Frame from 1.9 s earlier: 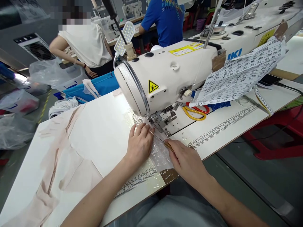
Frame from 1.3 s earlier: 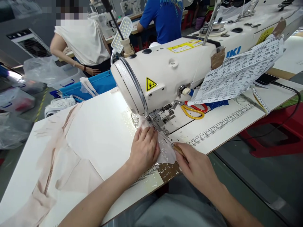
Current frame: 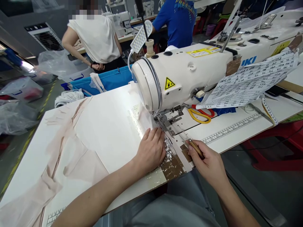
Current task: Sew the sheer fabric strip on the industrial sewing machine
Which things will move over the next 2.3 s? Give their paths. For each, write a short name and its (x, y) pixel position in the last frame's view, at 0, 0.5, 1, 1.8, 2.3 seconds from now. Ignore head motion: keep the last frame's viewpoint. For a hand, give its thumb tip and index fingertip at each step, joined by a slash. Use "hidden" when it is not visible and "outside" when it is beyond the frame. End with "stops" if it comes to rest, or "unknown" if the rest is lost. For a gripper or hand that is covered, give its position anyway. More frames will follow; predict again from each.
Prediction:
wooden-handled awl: (194, 146) (197, 146) (169, 149) hidden hidden
sheer pale pink fabric piece: (145, 117) (141, 112) (139, 109) (140, 109) (136, 103)
left hand: (165, 145)/(164, 132) (162, 140)/(161, 128) (157, 135)/(159, 128) (154, 133)/(156, 124) (141, 153)/(138, 150)
right hand: (191, 147)/(187, 145) (191, 147)/(193, 134) (165, 146)/(160, 140) (165, 142)/(160, 134) (162, 153)/(157, 141)

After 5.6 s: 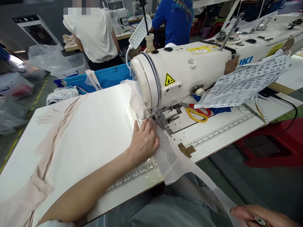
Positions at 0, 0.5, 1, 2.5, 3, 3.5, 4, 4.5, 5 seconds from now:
wooden-handled awl: hidden hidden hidden (188, 171) (200, 181) (199, 178) (204, 176) (207, 176) (216, 181)
sheer pale pink fabric strip: (176, 161) (171, 155) (171, 149) (168, 149) (171, 153) (171, 151) (171, 150) (169, 146) (174, 149)
left hand: (159, 136)/(156, 123) (163, 141)/(161, 130) (162, 140)/(160, 129) (152, 133)/(156, 126) (157, 131)/(156, 126) (155, 128)/(156, 123) (158, 135)/(158, 127) (160, 136)/(160, 129) (158, 134)/(158, 125)

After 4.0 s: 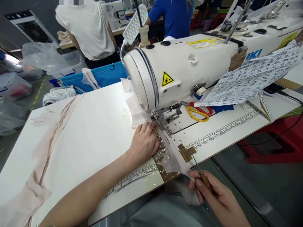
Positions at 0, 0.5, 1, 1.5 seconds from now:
wooden-handled awl: (205, 180) (209, 180) (219, 185) (221, 177)
sheer pale pink fabric strip: (170, 153) (169, 148) (174, 151) (172, 144)
long pale pink elastic tape: (177, 154) (177, 154) (177, 154) (205, 166)
left hand: (157, 136)/(157, 127) (159, 138)/(159, 130) (157, 135)/(157, 126) outside
right hand: (196, 178)/(189, 177) (199, 179)/(192, 173) (209, 183)/(198, 178) (219, 179)/(207, 171)

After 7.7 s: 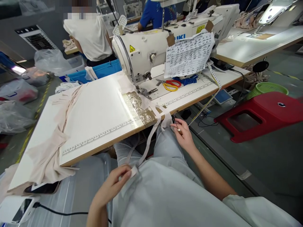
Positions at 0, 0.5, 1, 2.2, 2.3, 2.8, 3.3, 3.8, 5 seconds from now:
wooden-handled awl: (179, 131) (173, 127) (170, 124) (151, 96) (153, 94) (147, 98) (146, 97) hidden (171, 119)
sheer pale pink fabric strip: (146, 103) (146, 103) (148, 106) (148, 109) (149, 109) (148, 113) (148, 114) (149, 114) (156, 114)
long pale pink elastic tape: (151, 134) (156, 121) (162, 114) hidden hidden hidden hidden hidden hidden
left hand: (131, 171)/(133, 177) (134, 123)/(140, 124) (137, 97)/(141, 96) (138, 92)/(138, 95) (138, 93)/(138, 95) (138, 93)/(137, 95) (138, 93)/(137, 94) (138, 92)/(137, 94) (138, 99)/(144, 96)
right hand: (175, 129)/(170, 127) (173, 127)/(167, 122) (170, 124)/(163, 120) (151, 96)/(147, 97) (152, 95)/(149, 95) (148, 97)/(146, 97) (147, 99)/(145, 97) (148, 99)/(146, 97) (168, 120)/(162, 117)

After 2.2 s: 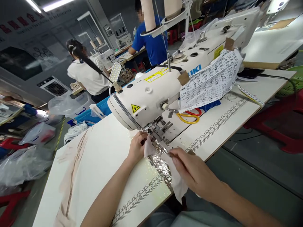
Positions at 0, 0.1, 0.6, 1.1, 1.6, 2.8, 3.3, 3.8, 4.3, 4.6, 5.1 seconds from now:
wooden-handled awl: (172, 155) (172, 147) (164, 147) (162, 145) hidden (219, 198) (208, 191) (199, 185) (191, 167) (185, 162) (181, 159)
sheer pale pink fabric strip: (170, 167) (171, 163) (171, 168) (171, 169) (172, 170) (183, 169) (180, 164) (174, 161) (176, 170) (174, 169) (172, 170)
left hand: (150, 138)/(149, 140) (150, 138)/(149, 140) (149, 138)/(149, 139) (149, 137)/(149, 139) (150, 137)/(149, 139) (152, 148)/(158, 140) (151, 151)/(158, 141) (148, 149)/(155, 139) (152, 148)/(155, 138) (149, 146)/(156, 139) (149, 146)/(156, 141)
right hand: (174, 158)/(167, 157) (173, 150)/(167, 147) (166, 147)/(161, 143) (164, 148)/(160, 143) (165, 148)/(161, 143) (214, 198)/(200, 190) unknown

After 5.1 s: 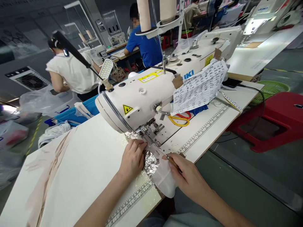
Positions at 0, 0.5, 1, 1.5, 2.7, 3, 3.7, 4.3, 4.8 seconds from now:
wooden-handled awl: (173, 162) (163, 153) (161, 152) (153, 162) hidden hidden hidden hidden hidden
sheer pale pink fabric strip: (163, 174) (157, 169) (155, 169) (151, 172) (145, 157) stops
left hand: (140, 150)/(148, 144) (139, 149)/(146, 144) (140, 149)/(144, 140) (144, 148)/(143, 142) (137, 139)/(140, 141) (137, 139)/(140, 140) (139, 139)/(140, 138) stops
right hand: (171, 162)/(166, 165) (162, 154)/(156, 153) (160, 153)/(154, 152) (151, 162)/(143, 158) (155, 149)/(151, 145) (155, 149)/(151, 144) (154, 148)/(151, 143) (155, 149)/(151, 144) (155, 149)/(151, 145)

